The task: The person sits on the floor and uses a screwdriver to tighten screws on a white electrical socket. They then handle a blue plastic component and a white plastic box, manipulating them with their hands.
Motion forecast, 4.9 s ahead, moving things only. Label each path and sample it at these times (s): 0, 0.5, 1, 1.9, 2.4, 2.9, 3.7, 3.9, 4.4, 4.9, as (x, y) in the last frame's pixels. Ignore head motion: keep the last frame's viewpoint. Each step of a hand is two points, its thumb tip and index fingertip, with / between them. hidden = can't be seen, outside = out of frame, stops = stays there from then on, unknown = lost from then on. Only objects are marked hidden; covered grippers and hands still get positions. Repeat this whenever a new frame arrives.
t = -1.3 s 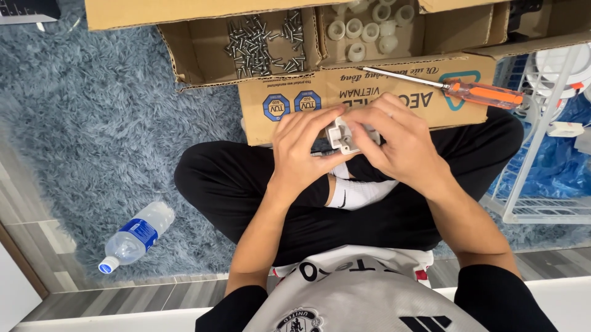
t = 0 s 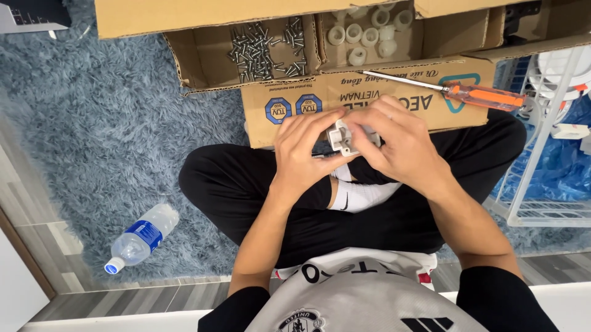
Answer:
white plastic box housing: (350, 137) (350, 137) (350, 136) (350, 137) (354, 136) (353, 136) (346, 135) (341, 132) (369, 130) (364, 125)
small white pointed tube: hidden hidden hidden hidden (393, 125) (401, 124) (405, 120) (408, 124) (412, 121) hidden
left hand: (360, 144)/(343, 111) (359, 144)/(342, 111) (360, 143)/(342, 111) (359, 146)/(340, 114) (361, 149)/(342, 112) (361, 150)/(341, 114) (358, 150)/(336, 115) (349, 149)/(324, 105) (364, 145)/(358, 115) (364, 141)/(351, 110)
right hand: (352, 122)/(347, 124) (350, 122)/(347, 126) (349, 120)/(344, 124) (349, 120)/(345, 122) (375, 119)/(368, 116) (396, 121)/(392, 112) (402, 119)/(400, 107) (403, 122)/(402, 111) (409, 118)/(408, 116) (400, 121)/(394, 121)

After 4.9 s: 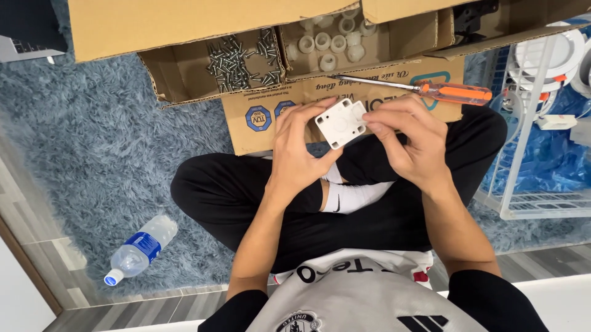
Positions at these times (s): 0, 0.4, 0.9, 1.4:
right hand: (372, 116)/(365, 118) (359, 120)/(353, 120) stops

